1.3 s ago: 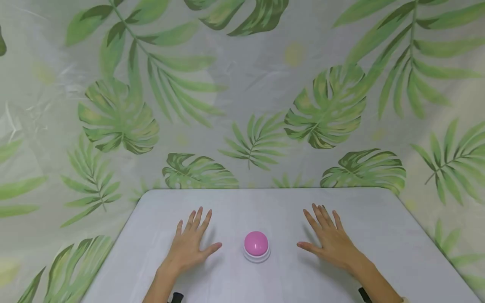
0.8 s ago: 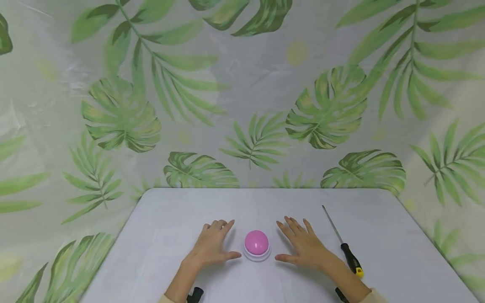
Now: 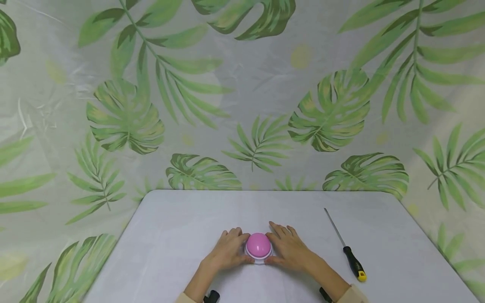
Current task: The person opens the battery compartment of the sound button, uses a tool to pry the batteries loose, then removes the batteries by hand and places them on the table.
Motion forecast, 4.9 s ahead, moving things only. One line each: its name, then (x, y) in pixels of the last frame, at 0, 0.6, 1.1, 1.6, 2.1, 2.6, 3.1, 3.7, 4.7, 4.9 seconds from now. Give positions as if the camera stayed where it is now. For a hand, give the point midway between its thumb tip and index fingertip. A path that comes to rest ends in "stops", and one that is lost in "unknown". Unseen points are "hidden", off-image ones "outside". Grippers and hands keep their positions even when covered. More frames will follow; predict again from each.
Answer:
pink and white sound button: (259, 247) (262, 249) (268, 245) (269, 246) (267, 238) (267, 239) (262, 240) (265, 236) (272, 247) (268, 242)
white battery cover: hidden hidden (263, 239) (263, 240) (260, 234) (260, 236) (255, 241) (260, 241) (273, 255) (269, 249)
left hand: (255, 247) (257, 250) (262, 234) (266, 246) (265, 241) (263, 243) (264, 240) (266, 237) (275, 248) (272, 244)
right hand: (268, 246) (272, 245) (280, 240) (282, 243) (282, 229) (272, 240) (272, 241) (275, 237) (279, 245) (278, 241)

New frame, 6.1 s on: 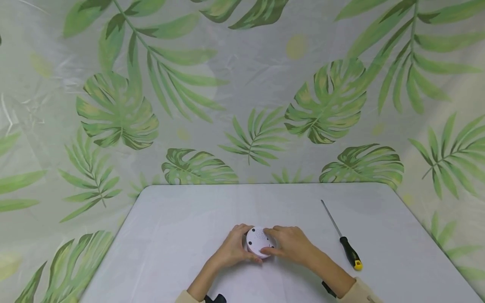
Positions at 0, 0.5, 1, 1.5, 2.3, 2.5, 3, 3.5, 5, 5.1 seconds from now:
white battery cover: (258, 247) (257, 246) (257, 245) (260, 248) (262, 245) (262, 246) (264, 244) hidden (305, 204) (305, 204)
right hand: (266, 240) (265, 240) (264, 239) (263, 239) (264, 241) (265, 242) (268, 243) (313, 205) (337, 225) (341, 234)

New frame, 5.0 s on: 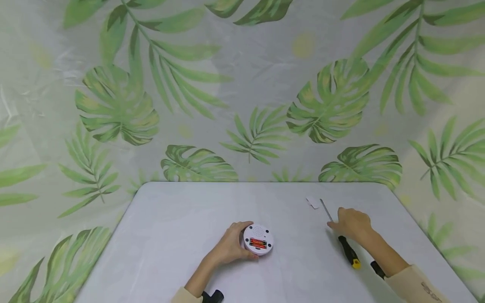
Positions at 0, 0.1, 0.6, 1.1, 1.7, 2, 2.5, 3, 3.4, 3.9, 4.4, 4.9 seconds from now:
black and yellow screwdriver: (342, 238) (342, 238) (343, 239) (345, 219) (319, 231) (315, 232) (308, 227) (305, 222) (313, 229) (315, 235) stops
right hand: (337, 224) (340, 233) (346, 246) (354, 226) (333, 231) (327, 232) (318, 226) (315, 222) (324, 227) (328, 234) stops

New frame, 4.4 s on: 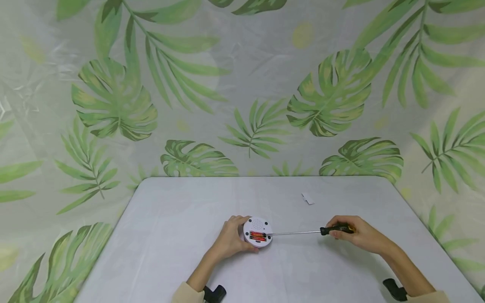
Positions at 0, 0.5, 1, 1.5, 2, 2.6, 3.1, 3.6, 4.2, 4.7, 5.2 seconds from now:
black and yellow screwdriver: (318, 231) (320, 229) (314, 227) (313, 226) (308, 225) (316, 233) (316, 239) (318, 238) (324, 235) (352, 211) (361, 215)
right hand: (331, 230) (331, 227) (326, 225) (323, 224) (320, 225) (328, 232) (330, 238) (330, 237) (337, 234) (361, 217) (370, 222)

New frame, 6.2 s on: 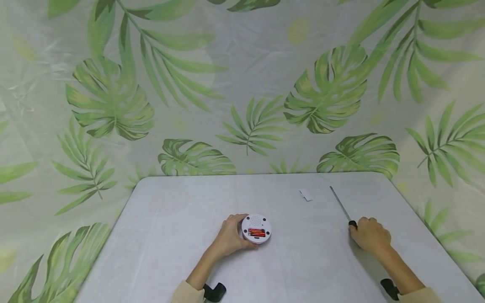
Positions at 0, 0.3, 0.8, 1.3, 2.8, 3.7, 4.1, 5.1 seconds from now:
red and black battery: (258, 231) (257, 230) (258, 231) (258, 231) (259, 232) (339, 179) (362, 190) hidden
right hand: (358, 229) (346, 223) (277, 227) (268, 234) (267, 232) (345, 180) (367, 191) (361, 188)

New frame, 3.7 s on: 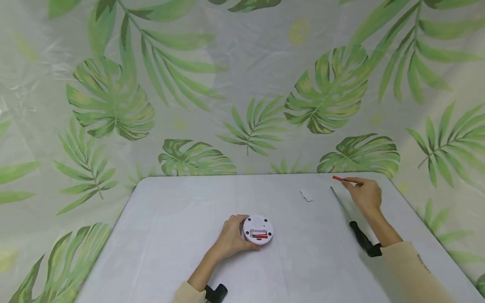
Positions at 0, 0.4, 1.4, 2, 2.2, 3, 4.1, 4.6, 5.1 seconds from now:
red and black battery: (339, 179) (362, 191) hidden (361, 193) stops
red and black battery: (259, 237) (259, 236) (259, 236) (259, 236) (259, 236) (261, 236) (360, 179) (371, 190) (369, 192)
right hand: (345, 180) (368, 191) (361, 188) (274, 220) (267, 234) (267, 235) (364, 181) (378, 194) (375, 196)

